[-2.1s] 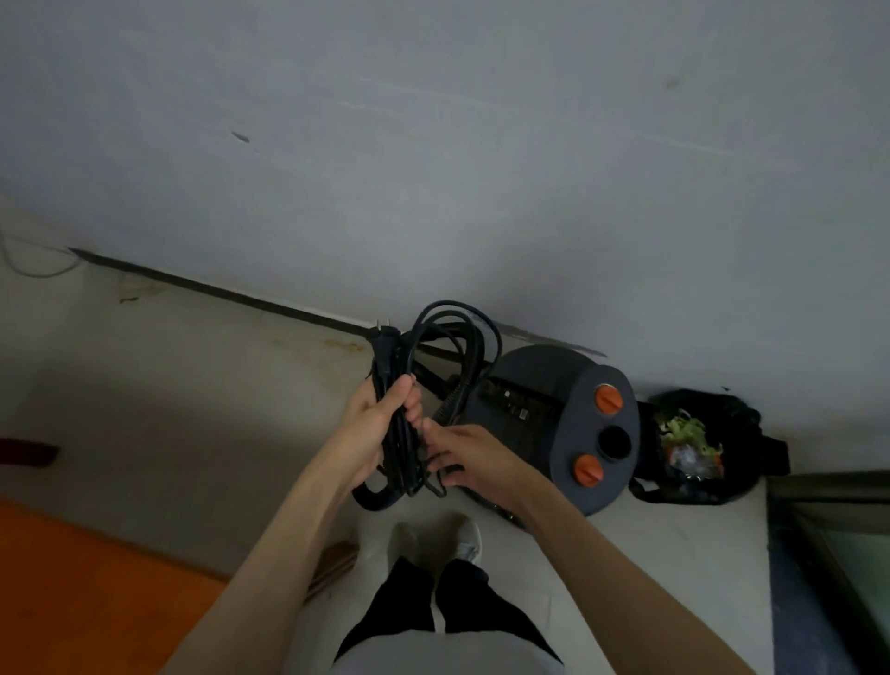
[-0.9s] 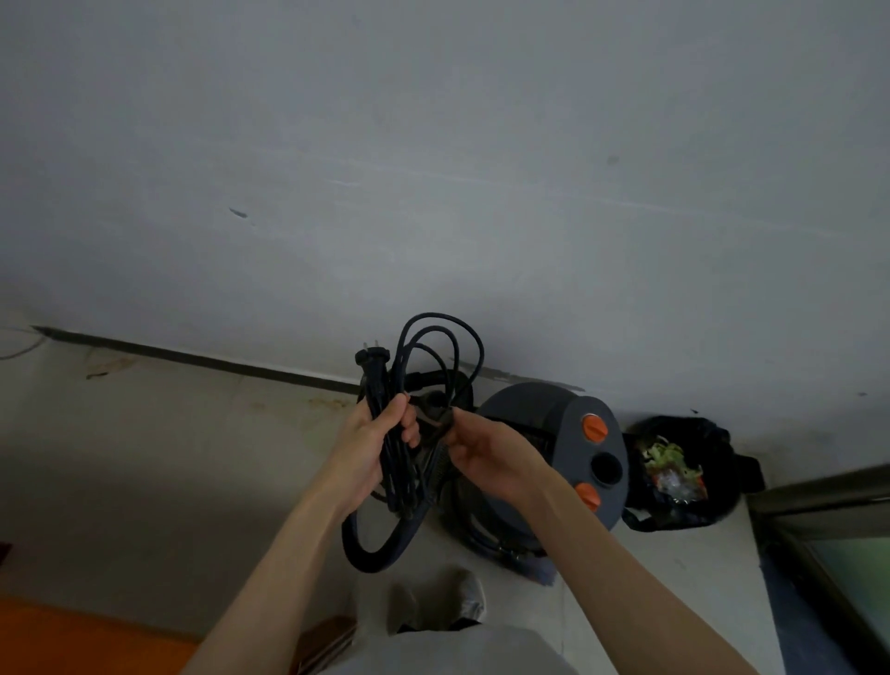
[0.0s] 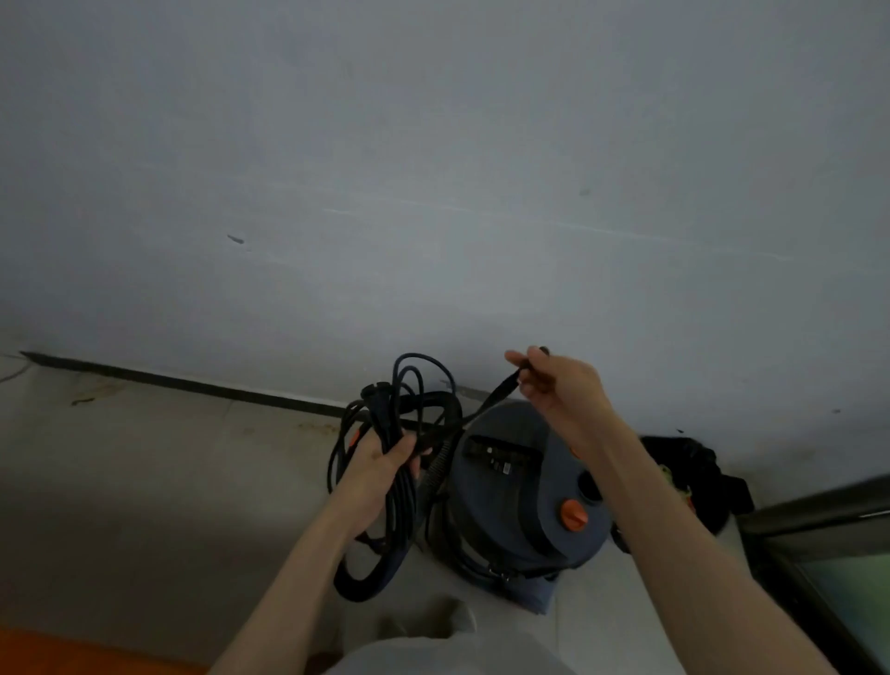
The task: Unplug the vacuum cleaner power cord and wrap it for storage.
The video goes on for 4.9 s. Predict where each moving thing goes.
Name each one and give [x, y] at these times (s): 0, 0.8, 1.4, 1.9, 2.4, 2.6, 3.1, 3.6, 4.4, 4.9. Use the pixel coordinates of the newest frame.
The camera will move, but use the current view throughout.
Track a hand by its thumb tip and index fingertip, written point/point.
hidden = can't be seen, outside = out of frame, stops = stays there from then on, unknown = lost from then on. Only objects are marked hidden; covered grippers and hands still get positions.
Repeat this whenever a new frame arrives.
black power cord: [389, 452] [415, 461] [417, 458] [415, 463] [414, 466] [420, 468] [428, 461] [445, 464] [473, 473] [474, 475]
black cord strap: [494, 397] [448, 421] [478, 410] [479, 403] [498, 388] [492, 390] hidden hidden hidden [455, 471]
left hand: [413, 438]/[423, 448] [426, 433]/[441, 429] [435, 427]/[445, 434] [437, 431]/[446, 432] [460, 466]/[433, 440] [468, 456]/[424, 416] [436, 429]/[456, 442] [458, 445]/[462, 447] [466, 428]/[460, 449] [469, 443]/[458, 425]
right hand: [527, 353]/[524, 356] [458, 419]/[444, 427] [490, 375]/[484, 380] [494, 364]/[487, 360] [510, 344]/[497, 355] [508, 343]/[503, 359] [491, 403]/[484, 412] [463, 454]/[451, 414] [477, 482]/[482, 487] [488, 483]/[495, 480]

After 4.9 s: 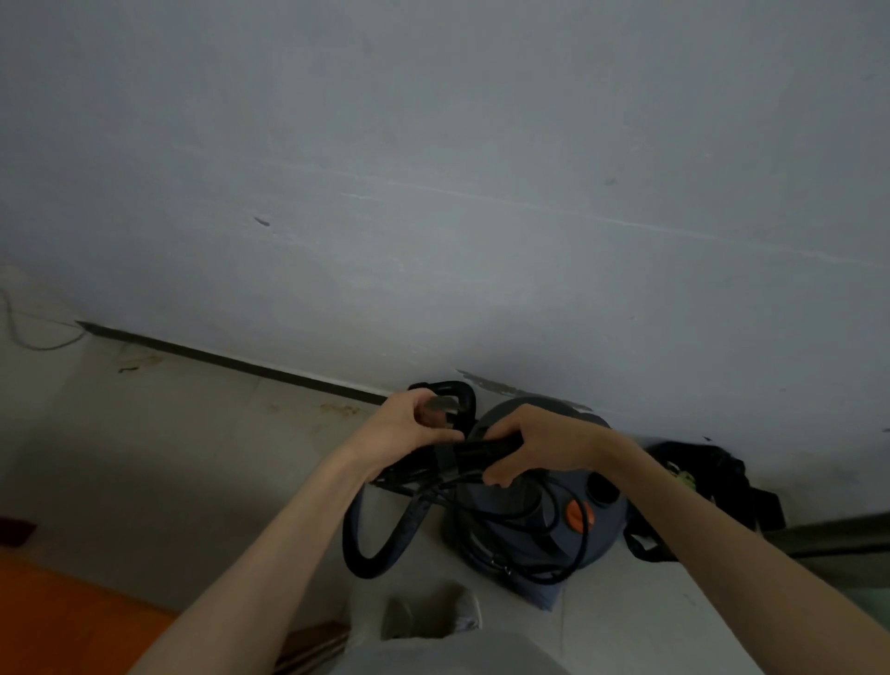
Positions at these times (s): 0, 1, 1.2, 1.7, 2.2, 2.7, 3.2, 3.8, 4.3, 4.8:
black power cord: [466, 466] [447, 444] [441, 438] [442, 435] [456, 450] [459, 455] [447, 431] [438, 425] [441, 430] [438, 437]
black cord strap: [446, 461] [464, 452] [463, 447] [462, 440] [471, 422] [470, 416] [450, 406] [447, 404] [450, 412] [440, 415]
left hand: [464, 434]/[455, 415] [461, 430]/[469, 428] [458, 421]/[467, 418] [451, 424]/[455, 422] [469, 449]/[459, 431] [471, 457]/[458, 412] [441, 418]/[443, 399] [437, 409]/[448, 412] [435, 427]/[455, 412] [428, 418]/[435, 399]
right hand: [478, 476]/[485, 474] [506, 399]/[512, 395] [458, 452]/[464, 460] [466, 436]/[486, 465] [472, 389]/[456, 389] [476, 392]/[458, 395] [517, 353]/[505, 372] [452, 423]/[442, 415] [464, 434]/[472, 457] [453, 443]/[457, 470]

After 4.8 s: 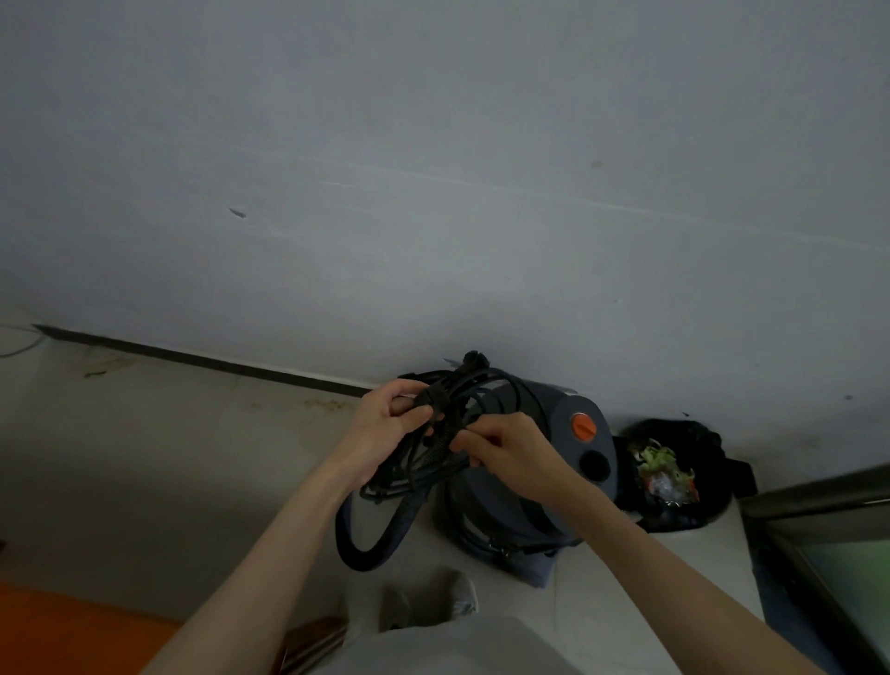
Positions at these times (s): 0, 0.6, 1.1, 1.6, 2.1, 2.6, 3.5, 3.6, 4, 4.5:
black power cord: [439, 426] [438, 410] [435, 416] [431, 417] [432, 418] [433, 433] [438, 451] [438, 451] [466, 449] [472, 447]
black cord strap: [441, 404] [441, 386] [437, 392] [433, 395] [436, 401] [436, 412] [441, 422] [439, 425] [471, 427] [476, 431]
left hand: [428, 408]/[435, 388] [421, 395]/[431, 376] [421, 403]/[434, 385] [421, 405]/[436, 384] [427, 412]/[443, 387] [425, 418]/[440, 407] [443, 436]/[452, 414] [444, 439]/[455, 415] [465, 435]/[478, 427] [479, 447]/[470, 433]
right hand: [456, 431]/[461, 457] [475, 403]/[471, 406] [471, 405]/[452, 390] [465, 420]/[457, 394] [456, 406]/[450, 423] [450, 425]/[443, 434] [455, 413]/[443, 408] [465, 426]/[440, 402] [494, 444]/[477, 420] [490, 438]/[480, 433]

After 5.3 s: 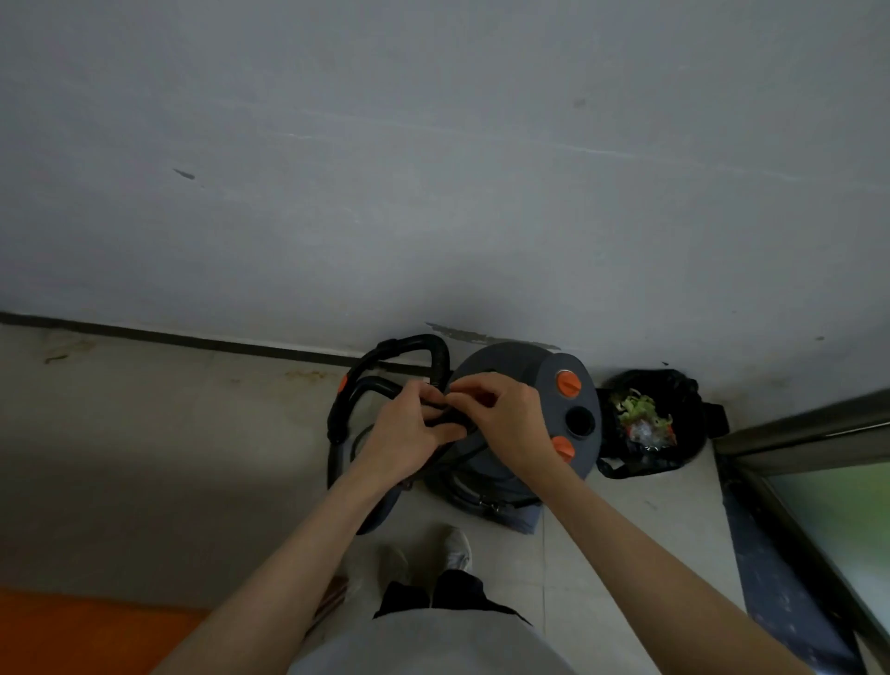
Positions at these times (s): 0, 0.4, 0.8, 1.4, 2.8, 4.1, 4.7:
black power cord: [448, 425] [439, 416] [437, 424] [447, 420] [421, 422] [513, 424] [545, 393]
black cord strap: [445, 405] [445, 394] [441, 396] [453, 410] [434, 420] [515, 420] [535, 392]
left hand: [464, 425]/[444, 395] [439, 399]/[433, 378] [435, 400]/[435, 391] [450, 415]/[443, 395] [440, 427]/[437, 401] [511, 425]/[505, 420] [532, 404]/[520, 405]
right hand: [452, 391]/[447, 387] [461, 409]/[459, 408] [461, 431]/[454, 432] [462, 415]/[453, 419] [435, 412]/[457, 421] [520, 405]/[509, 432] [546, 366]/[549, 372]

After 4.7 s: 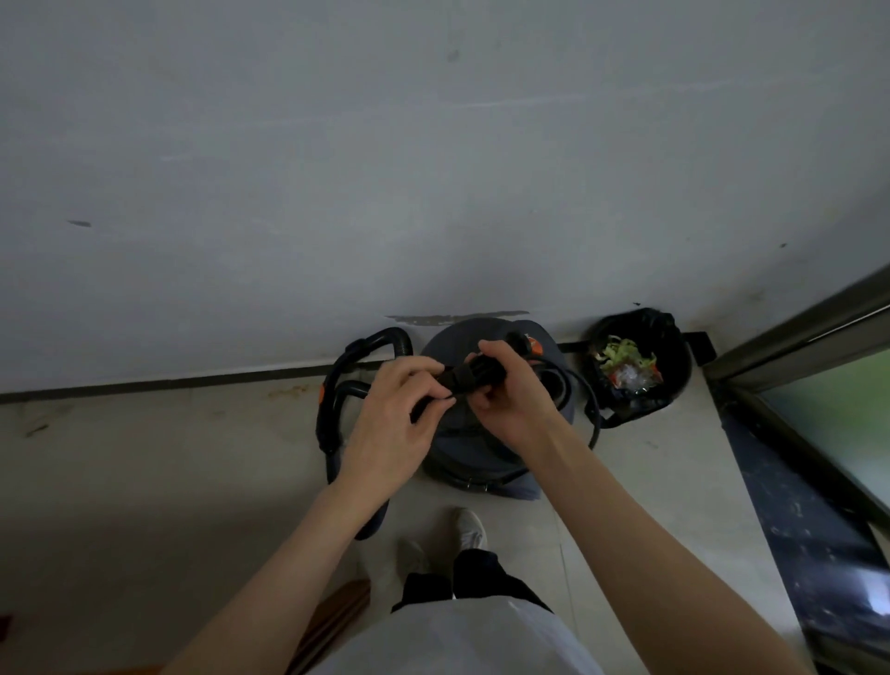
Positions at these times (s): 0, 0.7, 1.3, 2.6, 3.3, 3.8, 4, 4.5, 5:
black power cord: [470, 379] [489, 376] [471, 350] [430, 376] [425, 394] [435, 384] [463, 369] [476, 389] [517, 372]
black cord strap: [459, 380] [444, 396] [425, 390] [405, 387] [403, 410] [420, 386] [451, 366] [450, 357] [493, 328]
left hand: [451, 396]/[443, 398] [434, 395]/[435, 401] [407, 383]/[407, 386] [432, 399]/[401, 362] [400, 384]/[385, 388] [406, 361]/[423, 397] [437, 337]/[448, 382] [447, 343]/[461, 363] [490, 328]/[501, 337]
right hand: [471, 348]/[474, 354] [453, 327]/[456, 350] [458, 332]/[475, 357] [459, 307]/[433, 348] [430, 326]/[414, 369] [446, 324]/[428, 349] [478, 323]/[460, 336] [489, 375]/[497, 361] [525, 380]/[533, 373]

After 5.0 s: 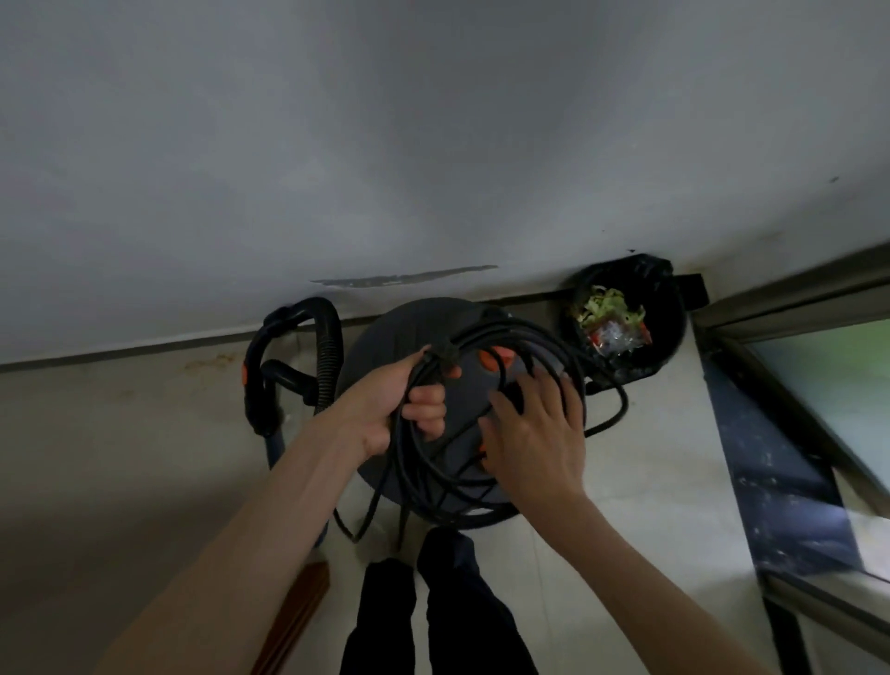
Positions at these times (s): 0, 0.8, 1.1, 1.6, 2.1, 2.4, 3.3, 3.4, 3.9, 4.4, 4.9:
black power cord: [480, 418] [475, 439] [477, 441] [498, 456] [601, 526] [686, 578] [755, 657] [764, 664] outside outside outside
black cord strap: [442, 356] [429, 404] [426, 396] [448, 407] [548, 479] [626, 547] [683, 622] [694, 628] outside outside outside
gray vacuum cleaner with hose: [456, 411] [456, 411] [456, 411] [456, 411] [456, 411] [456, 411] [593, 519] [597, 522] [659, 590] outside outside
left hand: [439, 353]/[454, 378] [418, 373]/[414, 392] [424, 400]/[404, 366] [440, 415]/[439, 383] [545, 508]/[529, 454] [635, 587]/[609, 524] [656, 550]/[661, 472] [664, 551]/[672, 476] [749, 633]/[760, 548] outside outside
right hand: [492, 420]/[504, 406] [455, 439]/[472, 398] [438, 441]/[469, 390] [461, 451]/[484, 408] [567, 521]/[584, 475] [650, 571]/[664, 534] [697, 623]/[724, 576] [706, 630]/[732, 582] outside/[813, 669] outside outside

